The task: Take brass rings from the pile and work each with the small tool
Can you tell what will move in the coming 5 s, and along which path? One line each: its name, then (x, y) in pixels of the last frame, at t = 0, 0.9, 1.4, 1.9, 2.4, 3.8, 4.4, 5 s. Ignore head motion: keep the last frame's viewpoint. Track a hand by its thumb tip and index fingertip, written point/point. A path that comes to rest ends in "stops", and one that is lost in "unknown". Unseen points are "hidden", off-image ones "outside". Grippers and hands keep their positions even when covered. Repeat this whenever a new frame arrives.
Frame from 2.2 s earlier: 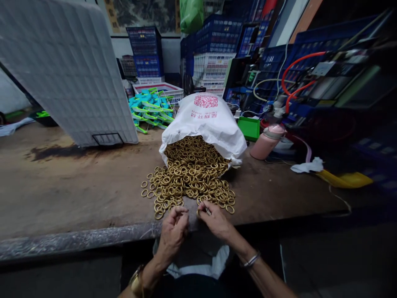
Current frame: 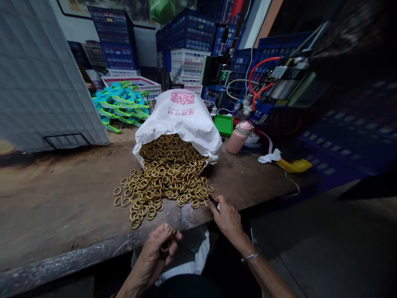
small black-bladed knife: (214, 202) (178, 220) (181, 223) (176, 231) (187, 219) (188, 209) (182, 214) (177, 228)
brass ring: hidden (171, 224) (170, 226) (167, 228) (174, 238) hidden hidden hidden
brass ring: hidden hidden hidden hidden hidden (177, 227) (171, 226) (167, 226)
left hand: (172, 226)/(176, 236) (165, 223)/(168, 229) (169, 227)/(168, 238) (168, 227)/(167, 237) (171, 238)/(173, 247) (172, 229)/(177, 226) (170, 225)/(173, 234) (169, 226)/(168, 237)
right hand: (213, 205)/(215, 202) (175, 225)/(174, 224) (171, 223)/(174, 228) (182, 236)/(173, 232) (196, 224)/(189, 218) (177, 219)/(177, 220) (172, 218)/(173, 229) (186, 235)/(176, 229)

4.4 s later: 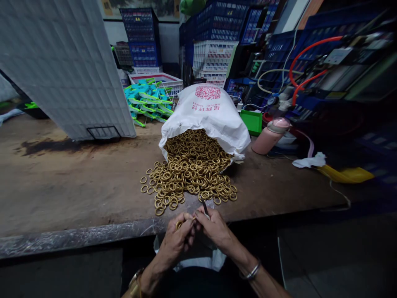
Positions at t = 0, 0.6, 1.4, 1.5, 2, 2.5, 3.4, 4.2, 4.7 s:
small black-bladed knife: (205, 209) (198, 222) (218, 198) (218, 197) (205, 212) (203, 209) (195, 221) (176, 192) (193, 194)
brass ring: hidden hidden hidden hidden (198, 218) (195, 217) (189, 215) hidden hidden
left hand: (194, 217)/(195, 226) (194, 218)/(191, 229) (184, 237)/(183, 233) (185, 237)/(183, 235) (198, 219)/(195, 215) (197, 218)/(197, 228) (191, 216)/(189, 223) (173, 218)/(177, 216) (176, 211)/(176, 208)
right hand: (195, 212)/(196, 222) (207, 230)/(196, 223) (219, 201)/(222, 198) (219, 200)/(220, 197) (208, 215)/(203, 211) (194, 211)/(196, 220) (203, 228)/(194, 223) (183, 194)/(179, 188) (186, 198)/(189, 204)

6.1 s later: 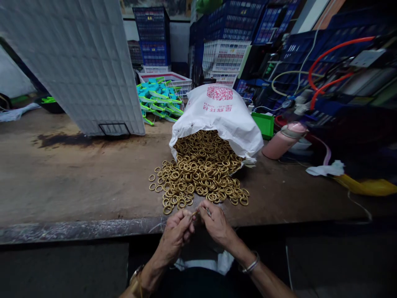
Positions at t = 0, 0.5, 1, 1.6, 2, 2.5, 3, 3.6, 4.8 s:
small black-bladed knife: (207, 211) (196, 219) (191, 189) (197, 192) (207, 200) (205, 205) (201, 212) (197, 200) (204, 202)
brass ring: (194, 214) (189, 215) (187, 223) hidden hidden hidden hidden hidden hidden
brass ring: hidden hidden hidden hidden (195, 214) (194, 212) (193, 210) (189, 221) hidden
left hand: (191, 214)/(191, 223) (193, 217)/(193, 227) (184, 215)/(186, 223) (185, 210)/(185, 211) (194, 216)/(199, 212) (195, 213)/(195, 218) (192, 211)/(191, 219) (188, 219)/(192, 230) (189, 210)/(189, 207)
right hand: (200, 208)/(201, 216) (207, 221)/(200, 214) (197, 193)/(193, 184) (197, 193)/(196, 194) (198, 210)/(197, 210) (195, 206)/(199, 218) (199, 213)/(196, 216) (201, 205)/(198, 201) (197, 202)/(199, 205)

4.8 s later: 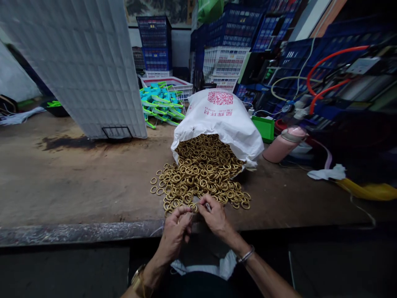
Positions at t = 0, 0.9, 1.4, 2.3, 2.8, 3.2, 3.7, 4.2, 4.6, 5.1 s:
small black-bladed knife: (206, 205) (204, 206) (198, 220) (194, 204) (199, 200) (206, 208) (204, 212) (205, 210) stops
brass ring: (194, 208) (194, 216) (191, 216) (178, 238) (182, 233) hidden hidden hidden hidden hidden
left hand: (191, 213)/(190, 210) (192, 214)/(194, 224) (193, 215)/(191, 224) (185, 225)/(185, 222) (187, 218)/(187, 225) (190, 212)/(190, 211) (194, 214)/(192, 218) (190, 219)/(196, 218) (195, 221)/(199, 227) (193, 217)/(193, 227)
right hand: (199, 205)/(201, 208) (196, 207)/(197, 216) (208, 229)/(196, 220) (198, 208)/(196, 203) (199, 204)/(199, 206) (195, 215)/(201, 221) (195, 214)/(200, 221) unknown

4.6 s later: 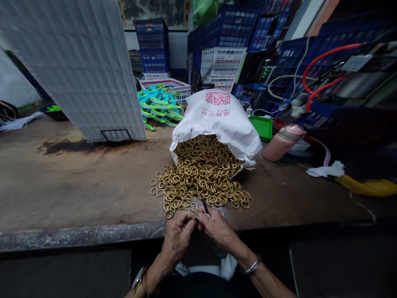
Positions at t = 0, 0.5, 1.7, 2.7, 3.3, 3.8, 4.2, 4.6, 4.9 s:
small black-bladed knife: (205, 208) (205, 209) (203, 205) (203, 213) (201, 208) (203, 212) (199, 216) (197, 216) (195, 206)
brass ring: (194, 217) (193, 218) (184, 219) hidden hidden hidden hidden hidden hidden
brass ring: hidden hidden hidden (192, 215) (191, 217) (191, 219) (191, 216) (192, 228) (195, 244)
left hand: (194, 221)/(198, 227) (193, 217)/(192, 227) (182, 219)/(184, 228) (185, 211)/(185, 220) (191, 218)/(193, 227) (189, 217)/(189, 230) (188, 214)/(189, 225) (194, 228)/(192, 238) (200, 243)/(198, 251)
right hand: (195, 212)/(198, 221) (194, 211)/(197, 220) (207, 210)/(203, 207) (196, 211)/(195, 215) (193, 210)/(196, 223) (194, 213)/(196, 221) (200, 220)/(197, 222) (209, 223)/(200, 219) (201, 212)/(196, 208)

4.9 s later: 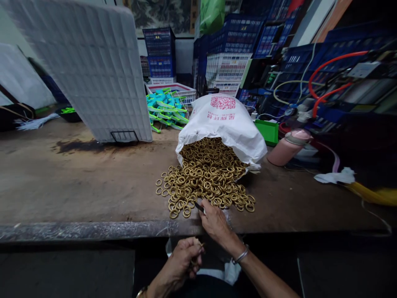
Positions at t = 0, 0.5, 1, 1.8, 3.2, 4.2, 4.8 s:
small black-bladed knife: (200, 207) (192, 200) (198, 200) (209, 216) (206, 209) (189, 205) (197, 207)
brass ring: hidden hidden hidden (200, 218) (198, 220) (181, 227) hidden
left hand: (204, 243)/(202, 251) (200, 246)/(198, 252) (204, 247)/(198, 259) (200, 219)/(198, 228) (200, 219)/(198, 227) (178, 225)/(179, 227) (184, 213)/(184, 217)
right hand: (205, 213)/(200, 209) (194, 202)/(194, 198) (199, 204)/(198, 203) (202, 214)/(202, 219) (199, 212)/(203, 224) (191, 208)/(191, 207) (201, 214)/(193, 209)

